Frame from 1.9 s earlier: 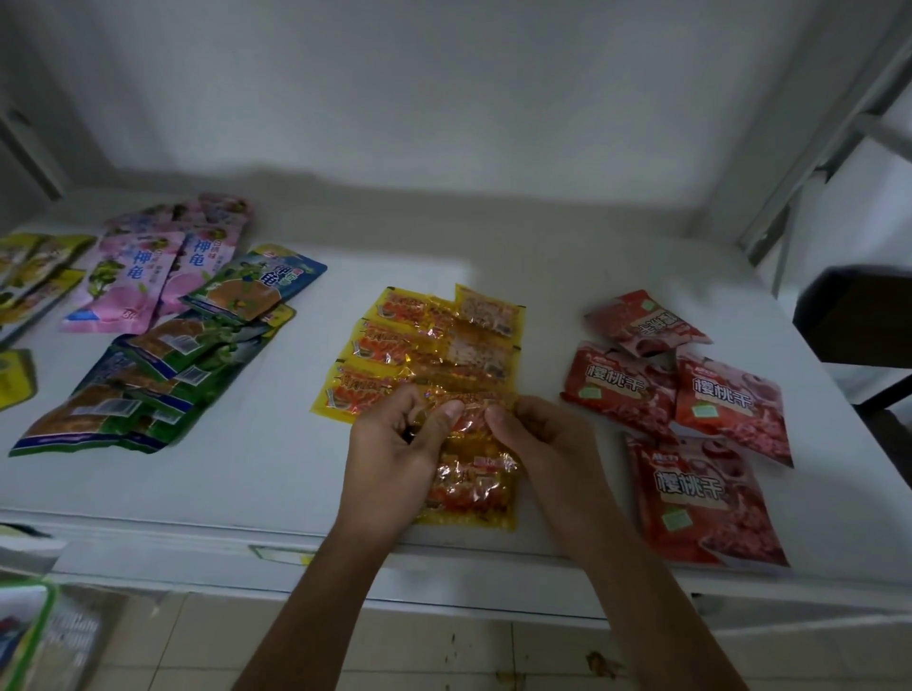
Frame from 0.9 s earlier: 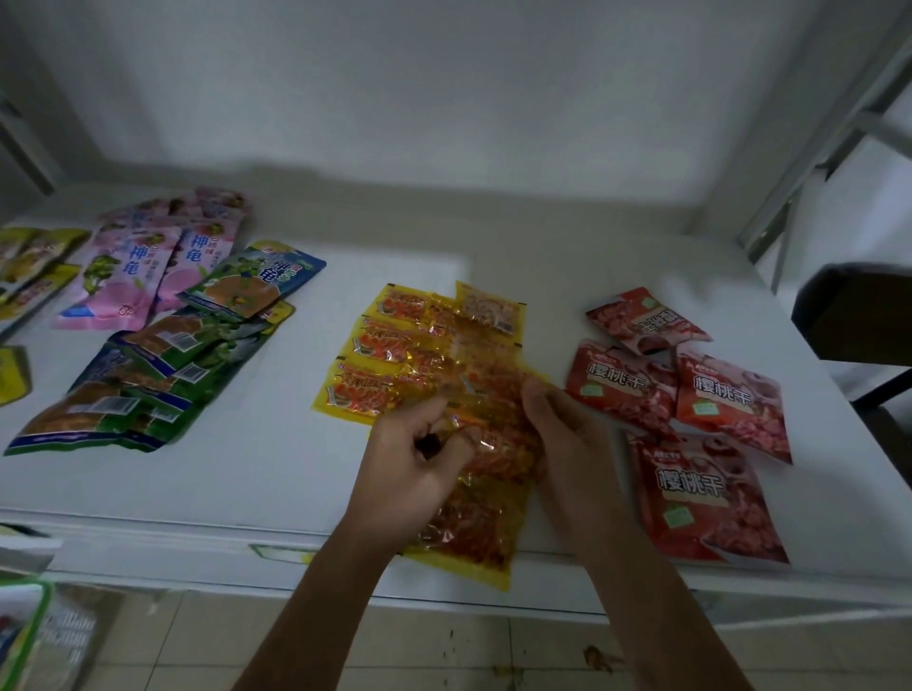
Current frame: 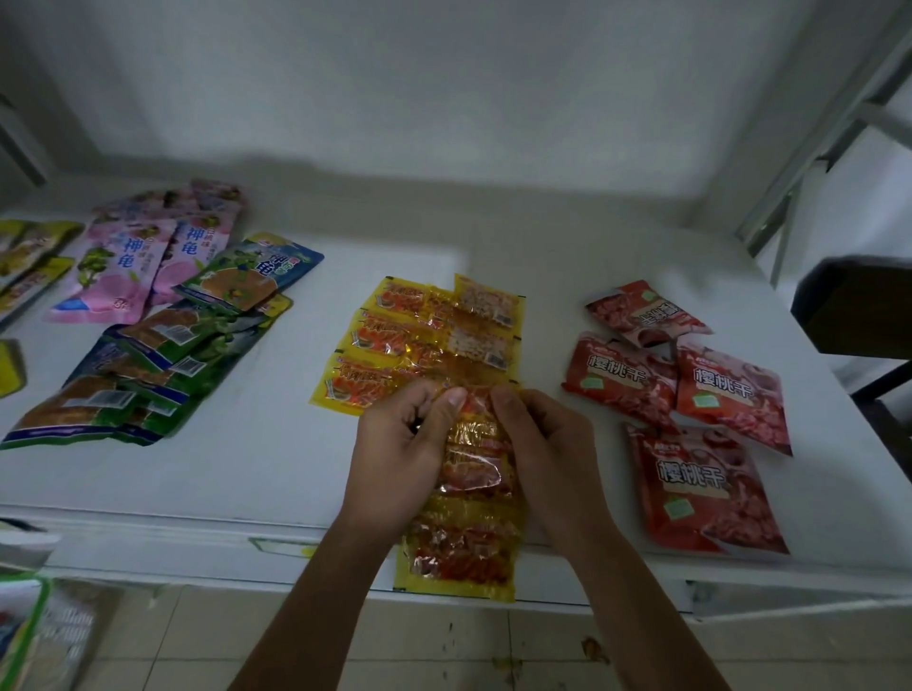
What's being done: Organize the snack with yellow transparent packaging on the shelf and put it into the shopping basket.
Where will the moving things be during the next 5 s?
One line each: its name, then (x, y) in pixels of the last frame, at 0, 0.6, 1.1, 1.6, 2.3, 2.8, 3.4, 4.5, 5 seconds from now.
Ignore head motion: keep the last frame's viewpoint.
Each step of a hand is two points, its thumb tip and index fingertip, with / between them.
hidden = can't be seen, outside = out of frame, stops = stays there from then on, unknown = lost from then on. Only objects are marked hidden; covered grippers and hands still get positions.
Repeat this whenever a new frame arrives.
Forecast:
yellow three-pack strip of orange snacks: (465, 487) (464, 491) (371, 407) (283, 383) (311, 399) stops
yellow four-pack strip of pale snacks: (480, 349) (480, 349) (480, 349) (480, 349) (482, 357) (488, 361) (482, 364) (477, 411) (476, 415)
left hand: (459, 388)/(435, 432) (460, 392)/(438, 433) (378, 330)/(378, 341) (410, 409)/(386, 427) (462, 382)/(439, 365) (471, 400)/(453, 378) (469, 402)/(454, 403) (460, 396)/(428, 430) (453, 389)/(433, 427)
right hand: (492, 384)/(494, 429) (489, 388)/(497, 438) (418, 337)/(424, 354) (436, 455)/(503, 431) (499, 391)/(492, 391) (488, 414)/(484, 413) (489, 411)/(488, 424) (497, 406)/(485, 403) (492, 386)/(488, 419)

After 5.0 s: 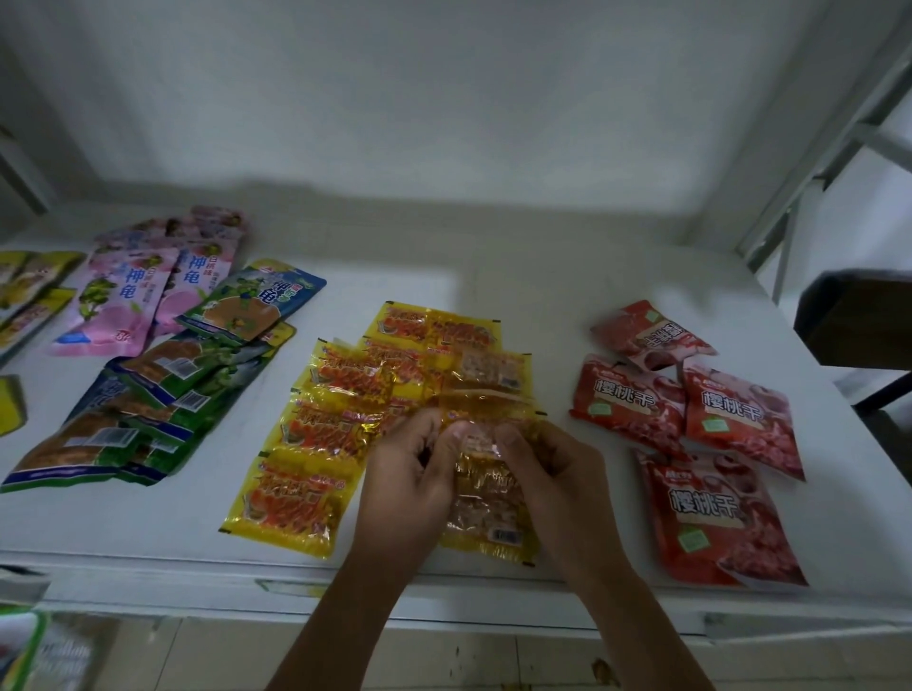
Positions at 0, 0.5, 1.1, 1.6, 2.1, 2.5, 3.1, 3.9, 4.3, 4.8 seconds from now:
yellow four-pack strip of pale snacks: (486, 449) (491, 474) (481, 517) (480, 522) (493, 506) (482, 521) (480, 524) (544, 428) (532, 370) (530, 375)
yellow three-pack strip of orange snacks: (460, 338) (460, 338) (460, 338) (460, 338) (460, 338) (460, 338) (460, 338) (460, 338) (460, 338) (431, 378)
left hand: (461, 422)/(442, 461) (477, 438)/(431, 471) (467, 418)/(434, 458) (474, 428)/(446, 460) (482, 432)/(449, 475) (474, 427)/(436, 465) (475, 419)/(449, 465) (446, 386)/(439, 382) (455, 411)/(407, 389) (421, 409)/(400, 405)
right hand: (501, 420)/(497, 451) (536, 396)/(500, 413) (500, 422)/(487, 426) (500, 434)/(490, 435) (523, 422)/(513, 418) (508, 416)/(500, 442) (508, 422)/(514, 471) (543, 329)/(562, 316) (499, 410)/(495, 395) (450, 405)/(475, 414)

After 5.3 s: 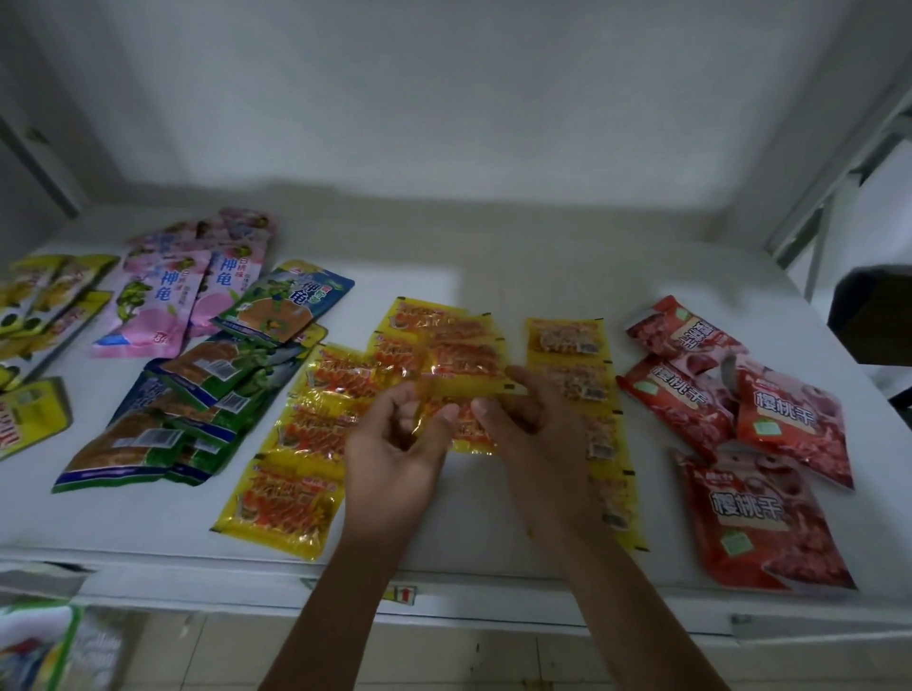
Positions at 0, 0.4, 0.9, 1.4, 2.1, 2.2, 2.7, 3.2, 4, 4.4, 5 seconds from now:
yellow three-pack strip of orange snacks: (462, 383) (461, 378) (456, 379) (452, 381) (479, 420) (470, 426) (453, 431) (458, 432) (455, 480) (460, 493) (463, 499)
left hand: (447, 409)/(431, 392) (439, 406)/(423, 417) (455, 400)/(411, 439) (450, 405)/(413, 441) (443, 396)/(440, 422) (447, 397)/(458, 401) (452, 413)/(408, 449) (457, 421)/(416, 452) (439, 405)/(409, 440) (446, 412)/(420, 441) (445, 410)/(418, 450)
right hand: (478, 406)/(500, 371) (480, 407)/(479, 433) (480, 403)/(476, 435) (480, 406)/(475, 441) (507, 395)/(496, 388) (498, 395)/(488, 395) (476, 413)/(475, 441) (478, 412)/(478, 452) (482, 408)/(474, 400) (476, 402)/(469, 420) (479, 401)/(484, 438)

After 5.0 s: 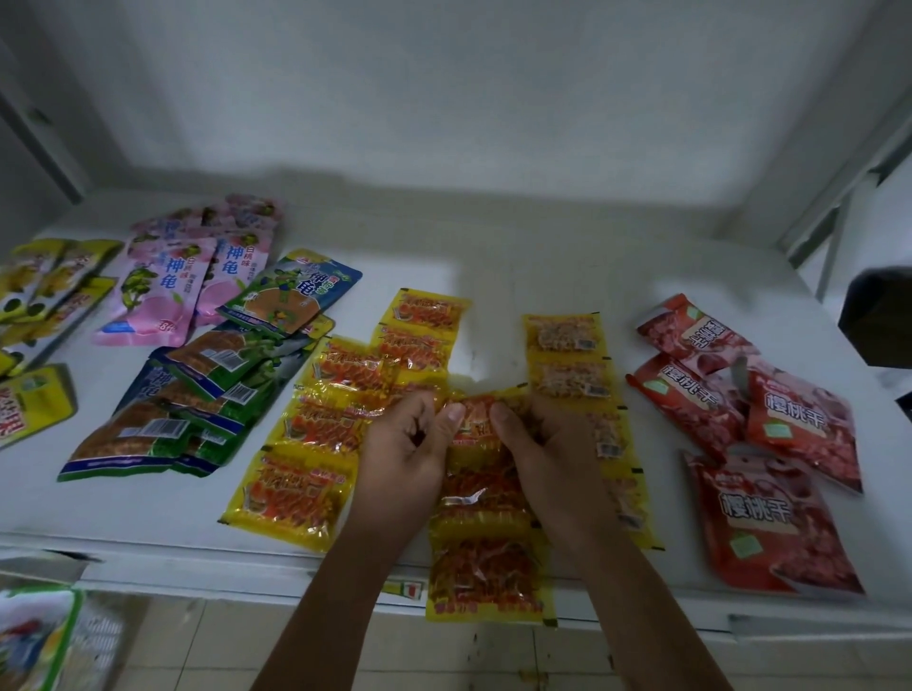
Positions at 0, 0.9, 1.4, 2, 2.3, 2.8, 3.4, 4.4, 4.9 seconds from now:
yellow three-pack strip of orange snacks: (484, 502) (459, 443) (453, 488) stops
yellow three-pack strip of orange snacks: (412, 349) (404, 354) (406, 351) (439, 357) (432, 364) (426, 383) (428, 388) (439, 425) (435, 432)
left hand: (456, 406)/(428, 446) (392, 405)/(412, 395) (406, 447)/(439, 398) (402, 396)/(401, 372) (422, 381)/(420, 422) (435, 404)/(406, 437) (423, 396)/(423, 435) (418, 388)/(402, 428) (419, 401)/(411, 435)
right hand: (491, 398)/(494, 435) (517, 373)/(545, 347) (443, 406)/(440, 392) (490, 368)/(488, 363) (460, 389)/(467, 392) (468, 403)/(464, 403) (464, 407)/(460, 408) (459, 390)/(458, 422) (454, 394)/(462, 424)

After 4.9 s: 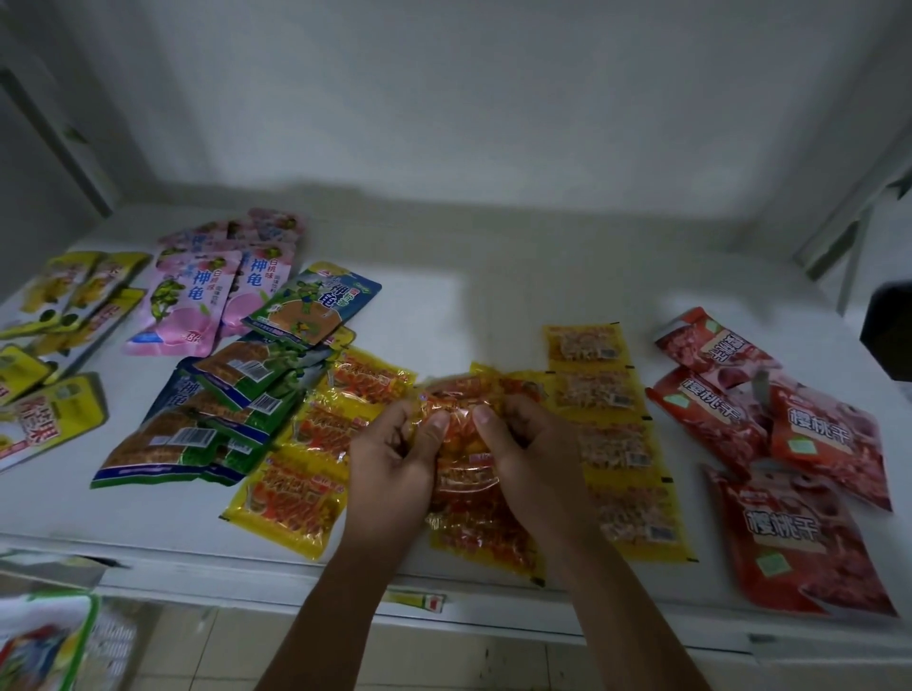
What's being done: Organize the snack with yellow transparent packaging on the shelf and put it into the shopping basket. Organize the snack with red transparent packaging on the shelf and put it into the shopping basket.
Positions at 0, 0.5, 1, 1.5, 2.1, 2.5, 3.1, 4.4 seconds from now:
yellow three-pack strip of orange snacks: (459, 445) (465, 431) (463, 480) (453, 480) (439, 458) (437, 439) (428, 443) (428, 443)
red dried cherry pouch: (797, 540) (797, 540) (797, 540) (797, 540) (797, 540) (797, 540) (804, 554) (730, 439)
left hand: (442, 413)/(434, 447) (444, 424)/(432, 445) (438, 405)/(423, 430) (429, 405)/(420, 429) (418, 377)/(417, 393) (448, 388)/(413, 350) (827, 568)/(774, 513) (764, 467)/(764, 467)
right hand: (476, 407)/(483, 437) (471, 359)/(464, 383) (470, 401)/(475, 430) (463, 397)/(458, 383) (461, 376)/(456, 391) (672, 417)/(652, 405) (836, 545)/(848, 541) (815, 460)/(784, 487)

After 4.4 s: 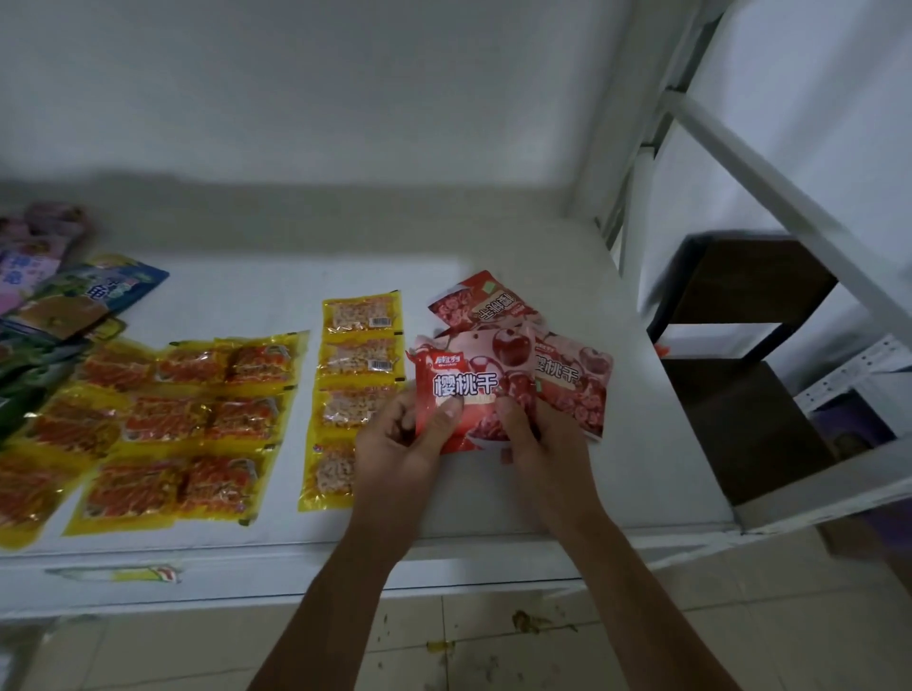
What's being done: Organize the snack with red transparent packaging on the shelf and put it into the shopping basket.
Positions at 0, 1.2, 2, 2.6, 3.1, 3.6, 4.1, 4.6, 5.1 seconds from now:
red dried cherry pouch: (473, 389) (483, 422) (483, 440) (484, 447) (481, 440) (473, 418) (477, 412) (484, 418) (530, 436)
left hand: (454, 410)/(454, 410) (461, 410)/(471, 398) (451, 409)/(457, 405) (440, 409)/(456, 393) (451, 408)/(457, 409) (464, 418)/(455, 396) (476, 425)/(468, 405) (493, 424)/(426, 359) (503, 391)/(487, 345)
right hand: (504, 399)/(493, 426) (507, 412)/(500, 403) (496, 401)/(492, 415) (504, 411)/(497, 425) (496, 404)/(489, 414) (485, 420)/(480, 408) (489, 432)/(487, 408) (544, 398)/(549, 419) (554, 385)/(597, 374)

